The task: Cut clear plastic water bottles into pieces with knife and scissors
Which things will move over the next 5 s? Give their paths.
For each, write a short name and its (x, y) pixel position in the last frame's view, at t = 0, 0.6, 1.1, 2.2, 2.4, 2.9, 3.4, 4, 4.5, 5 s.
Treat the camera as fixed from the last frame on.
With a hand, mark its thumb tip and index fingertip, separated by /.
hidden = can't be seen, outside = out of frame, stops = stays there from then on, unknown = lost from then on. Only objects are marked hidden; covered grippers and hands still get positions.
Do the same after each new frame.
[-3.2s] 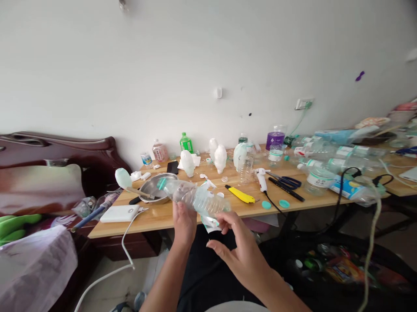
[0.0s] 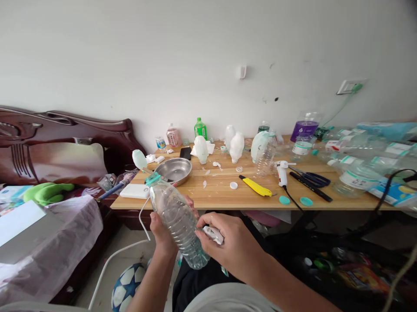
clear plastic water bottle with teal cap: (178, 221) (185, 216) (180, 213) (177, 210) (172, 216) (174, 223) (174, 218) (170, 221) (176, 221) (170, 222)
white and teal bottle label: (214, 234) (217, 223) (223, 224) (202, 264) (225, 227) (213, 233) (219, 237) (209, 239) (211, 236) (217, 240)
left hand: (153, 209)/(173, 185) (167, 207)/(184, 197) (156, 206)/(176, 189) (160, 212)/(172, 198) (146, 212)/(166, 195) (148, 223)/(168, 193) (148, 225)/(163, 194) (150, 230)/(162, 200) (163, 229)/(169, 202) (143, 224)/(160, 194)
right hand: (201, 230)/(199, 228) (207, 224)/(205, 227) (209, 224)/(210, 224) (201, 254)/(197, 257) (212, 226)/(210, 229) (204, 229)/(200, 227) (208, 236)/(204, 229) (202, 231)/(198, 230) (205, 227)/(202, 229) (204, 242)/(202, 221)

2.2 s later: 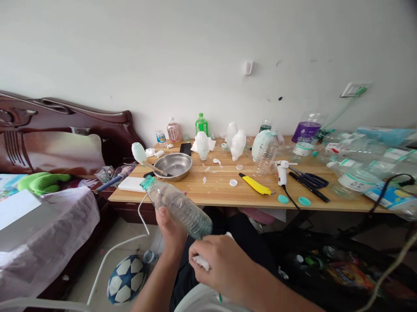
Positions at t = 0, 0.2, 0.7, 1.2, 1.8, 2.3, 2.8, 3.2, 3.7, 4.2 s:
clear plastic water bottle with teal cap: (179, 207) (174, 213) (176, 220) (175, 215) (172, 217) (178, 218) (171, 219) (201, 254) (204, 260) (205, 260)
white and teal bottle label: (202, 262) (227, 226) (215, 231) (221, 236) (211, 237) (211, 234) (218, 238) (228, 282) (229, 289) (230, 285)
left hand: (161, 208)/(173, 195) (147, 208)/(167, 191) (149, 219)/(170, 189) (150, 221)/(164, 191) (152, 226)/(164, 196) (165, 226)/(170, 198) (144, 220)/(161, 190) (209, 261)/(202, 236) (213, 262)/(207, 246) (211, 262)/(209, 250)
right hand: (201, 251)/(197, 254) (213, 224)/(212, 227) (205, 227)/(202, 225) (209, 234)/(205, 227) (203, 229)/(199, 228) (206, 225)/(203, 227) (205, 239)/(203, 219) (217, 283)/(211, 270) (221, 286)/(223, 291) (220, 285)/(221, 297)

